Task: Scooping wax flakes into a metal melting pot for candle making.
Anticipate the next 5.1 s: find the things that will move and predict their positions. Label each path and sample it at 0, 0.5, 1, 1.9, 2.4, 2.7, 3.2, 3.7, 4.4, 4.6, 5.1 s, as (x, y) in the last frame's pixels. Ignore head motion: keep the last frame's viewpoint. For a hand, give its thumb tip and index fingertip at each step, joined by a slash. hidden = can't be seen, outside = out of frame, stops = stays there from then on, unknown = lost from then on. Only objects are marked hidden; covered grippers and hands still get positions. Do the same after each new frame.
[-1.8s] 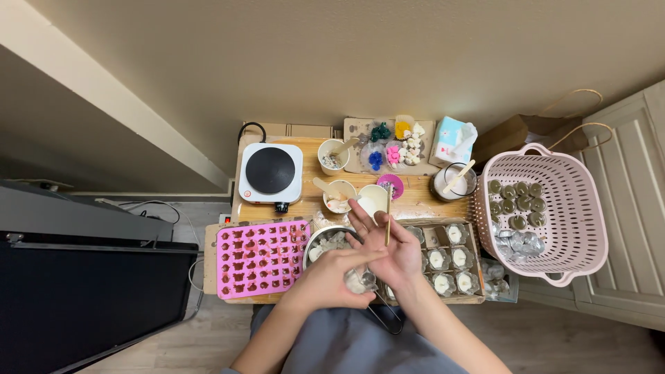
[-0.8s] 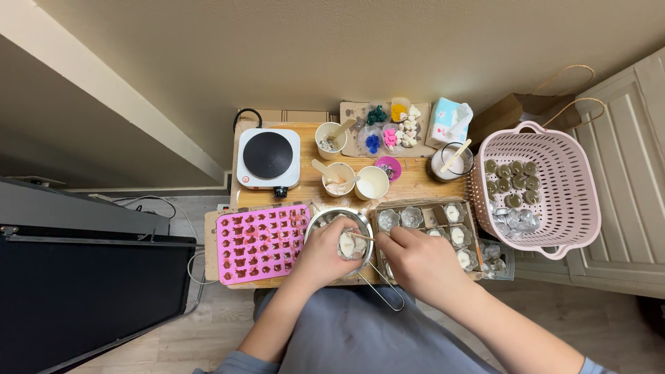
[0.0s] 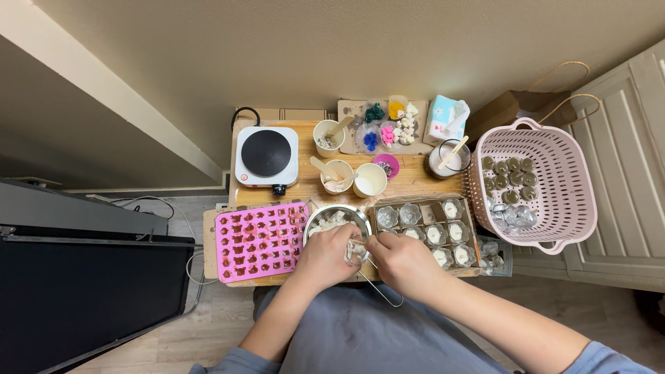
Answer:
small clear glass candle cup: (355, 252) (359, 261) (345, 240) (353, 257) (346, 239) (342, 234) (347, 235) (351, 246) (356, 250) (347, 237) (337, 235)
flat wooden craft stick: (359, 241) (364, 248) (358, 228) (353, 245) (354, 219) (348, 229) (354, 229) (358, 237) (359, 236) (354, 220) (348, 225)
left hand: (358, 258)/(357, 235) (357, 270)/(360, 245) (350, 255)/(348, 224) (353, 272)/(355, 246) (352, 255)/(353, 219) (356, 249)/(342, 217) (359, 236)/(346, 217) (359, 247)/(354, 230) (359, 254)/(357, 232) (351, 251)/(347, 217) (351, 242)/(339, 219)
right hand: (381, 261)/(368, 242) (373, 256)/(369, 248) (372, 239)/(374, 230) (369, 261)/(360, 242) (365, 237)/(364, 226) (369, 244)/(361, 228) (377, 252)/(369, 229) (378, 259)/(367, 232) (372, 247)/(369, 242) (364, 237)/(366, 228) (375, 247)/(362, 225)

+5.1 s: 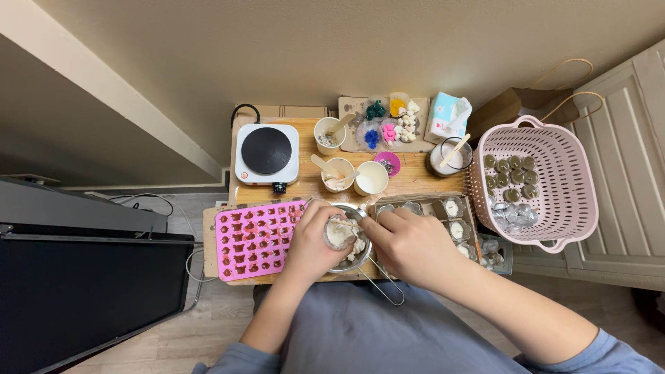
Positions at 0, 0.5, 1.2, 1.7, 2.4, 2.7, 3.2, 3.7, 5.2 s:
small clear glass candle cup: (339, 233) (346, 236) (353, 257) (356, 254) (348, 243) (350, 239) (354, 247) (355, 253) (333, 226)
flat wooden craft stick: (350, 222) (352, 229) (356, 244) (357, 237) (356, 237) (368, 231) (363, 236) stops
left hand: (354, 240)/(341, 217) (354, 243)/(346, 218) (348, 264)/(355, 239) (362, 264)/(358, 236) (362, 255)/(348, 225) (361, 250)/(354, 223) (359, 254)/(355, 232) (358, 259)/(357, 236) (316, 235)/(324, 223)
right hand: (378, 245)/(365, 222) (381, 257)/(365, 226) (379, 263)/(362, 239) (368, 248)/(375, 239) (384, 260)/(368, 239) (392, 245)/(387, 234) (384, 257)/(375, 243) (370, 253)/(374, 247) (370, 244)/(369, 236)

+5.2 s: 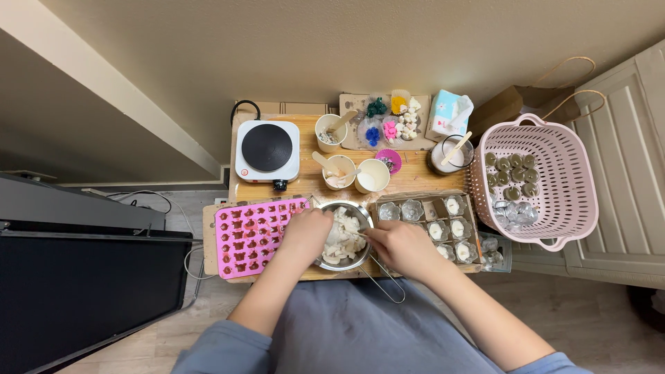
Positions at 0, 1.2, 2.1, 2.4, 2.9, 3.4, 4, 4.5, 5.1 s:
small clear glass candle cup: (332, 225) (338, 232) (344, 229) (346, 229) (348, 231) (342, 226) (345, 226) stops
left hand: (315, 234)/(323, 222) (343, 243)/(346, 216) (346, 234)/(344, 213) (351, 233)/(344, 211) (353, 235)/(346, 212) (350, 230)/(341, 207) (349, 230)/(342, 209) (351, 236)/(341, 214) (356, 237)/(345, 214)

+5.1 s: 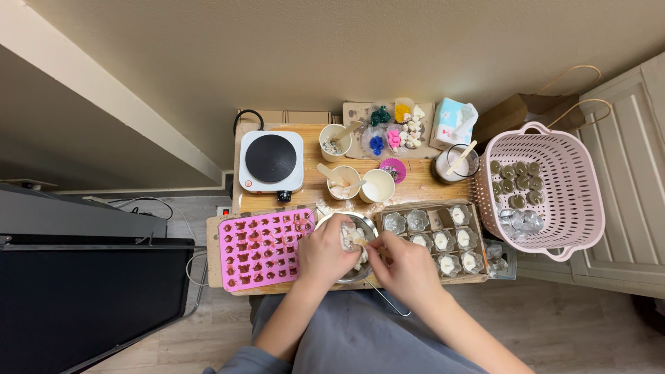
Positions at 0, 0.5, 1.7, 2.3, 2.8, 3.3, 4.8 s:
small clear glass candle cup: (350, 237) (352, 241) (360, 258) (352, 246) (340, 228) (343, 229) (352, 235)
flat wooden craft stick: (361, 243) (363, 240) (362, 249) (361, 236) (363, 234) (371, 234) (352, 249)
left hand: (359, 244)/(347, 221) (358, 246)/(349, 223) (361, 266)/(361, 241) (355, 252)/(357, 232) (325, 239)/(336, 219) (333, 246)/(335, 227) (354, 237)/(353, 219)
right hand: (369, 250)/(376, 248) (373, 248)/(376, 247) (368, 256)/(370, 256) (366, 242)/(368, 241) (377, 242)/(371, 234) (385, 241)/(383, 236) (361, 258)/(355, 249)

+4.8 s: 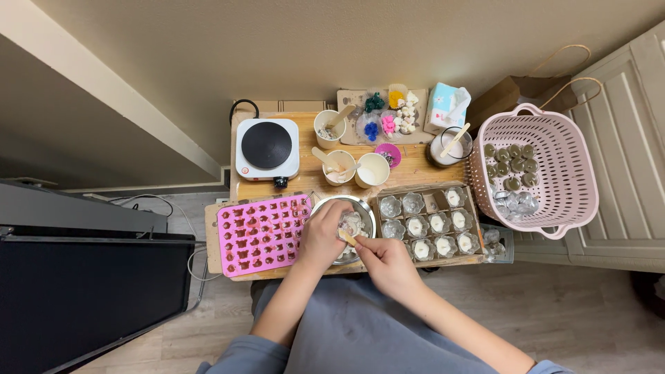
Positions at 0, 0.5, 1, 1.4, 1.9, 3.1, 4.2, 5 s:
small clear glass candle cup: (348, 224) (336, 216) (319, 213) (303, 205) (314, 210) (339, 226) (344, 222) (345, 224)
flat wooden craft stick: (349, 239) (353, 235) (353, 229) (330, 239) (352, 233) (353, 220) stops
left hand: (350, 226)/(349, 208) (336, 222)/(334, 201) (322, 225)/(317, 196) (308, 216)/(297, 189) (326, 219)/(314, 194) (344, 237)/(342, 210) (344, 231)/(347, 204) (349, 233)/(347, 205)
right hand: (357, 247)/(352, 239) (366, 234)/(355, 239) (365, 237)/(360, 227) (357, 257)/(340, 231) (375, 248)/(360, 226) (375, 236)/(365, 221) (375, 239)/(367, 222) (374, 240)/(367, 227)

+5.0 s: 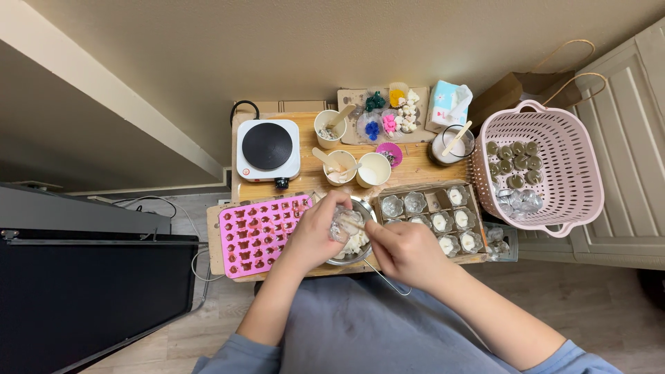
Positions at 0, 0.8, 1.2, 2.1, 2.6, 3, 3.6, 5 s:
small clear glass candle cup: (345, 223) (352, 219) (334, 216) (306, 210) (312, 210) (325, 213) (356, 189) (431, 197)
flat wooden craft stick: (353, 223) (351, 230) (348, 230) (348, 236) (349, 239) (374, 233) (376, 229) (467, 238)
left hand: (349, 232)/(346, 204) (349, 229)/(349, 199) (346, 221)/(329, 197) (318, 219)/(302, 194) (325, 221)/(308, 194) (338, 226)/(325, 196) (367, 206)/(358, 174) (437, 204)/(441, 200)
right hand: (374, 239)/(366, 226) (361, 239)/(355, 238) (368, 237)/(358, 249) (375, 251)/(358, 228) (372, 254)/(359, 233) (390, 243)/(384, 234) (392, 239)/(387, 236) (467, 254)/(454, 251)

